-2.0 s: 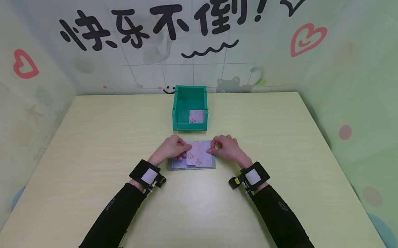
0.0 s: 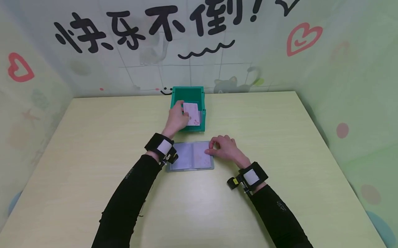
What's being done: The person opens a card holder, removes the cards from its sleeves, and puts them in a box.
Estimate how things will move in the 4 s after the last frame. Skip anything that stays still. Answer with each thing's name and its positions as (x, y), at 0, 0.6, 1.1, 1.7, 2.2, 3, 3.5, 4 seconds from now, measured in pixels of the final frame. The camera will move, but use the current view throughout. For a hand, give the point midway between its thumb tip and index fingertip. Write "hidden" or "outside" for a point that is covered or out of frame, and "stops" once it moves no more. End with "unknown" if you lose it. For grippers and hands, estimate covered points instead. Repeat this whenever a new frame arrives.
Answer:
left hand: (184, 107) (187, 107) (192, 116) (195, 122) (195, 141) (185, 142) (188, 147) (191, 148)

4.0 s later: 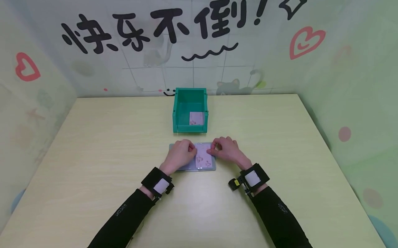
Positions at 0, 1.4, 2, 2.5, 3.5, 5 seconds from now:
pink floral card: (204, 156) (204, 156) (204, 156) (203, 155) (188, 151) (198, 119)
left hand: (193, 149) (191, 153) (192, 152) (191, 152) (183, 146) (195, 121)

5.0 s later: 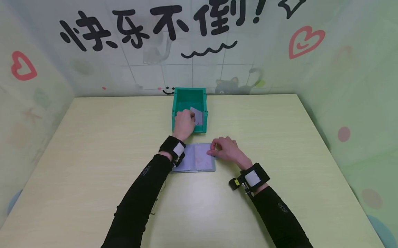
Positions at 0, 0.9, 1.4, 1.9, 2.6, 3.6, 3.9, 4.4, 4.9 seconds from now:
left hand: (193, 118) (194, 125) (195, 137) (194, 139) (190, 142) (191, 151) (192, 148) stops
right hand: (208, 151) (207, 149) (207, 149) (207, 147) (206, 145) (202, 143) (203, 145) (204, 143) (205, 143)

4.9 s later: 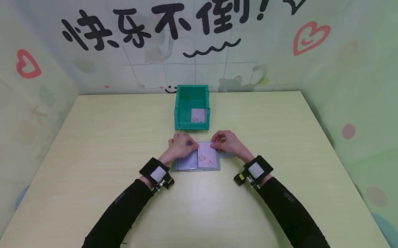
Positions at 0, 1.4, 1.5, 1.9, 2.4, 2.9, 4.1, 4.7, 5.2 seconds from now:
pink floral card: (206, 155) (198, 153) (196, 152) (189, 136) (197, 110) (199, 115) stops
left hand: (195, 145) (190, 145) (189, 144) (184, 129) (191, 107) (196, 121) (190, 144) (183, 143) (195, 146)
right hand: (208, 143) (209, 141) (209, 141) (209, 140) (209, 140) (209, 140) (203, 137) (200, 142) (209, 147)

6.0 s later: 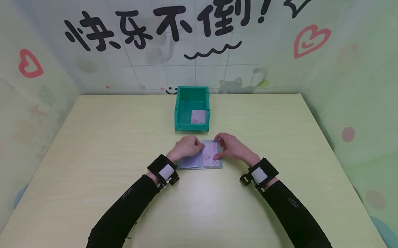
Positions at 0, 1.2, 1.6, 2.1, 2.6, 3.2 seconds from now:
pink floral card: (210, 154) (208, 155) (206, 154) (192, 146) (195, 116) (199, 115)
left hand: (199, 149) (198, 151) (196, 151) (188, 139) (188, 109) (193, 120)

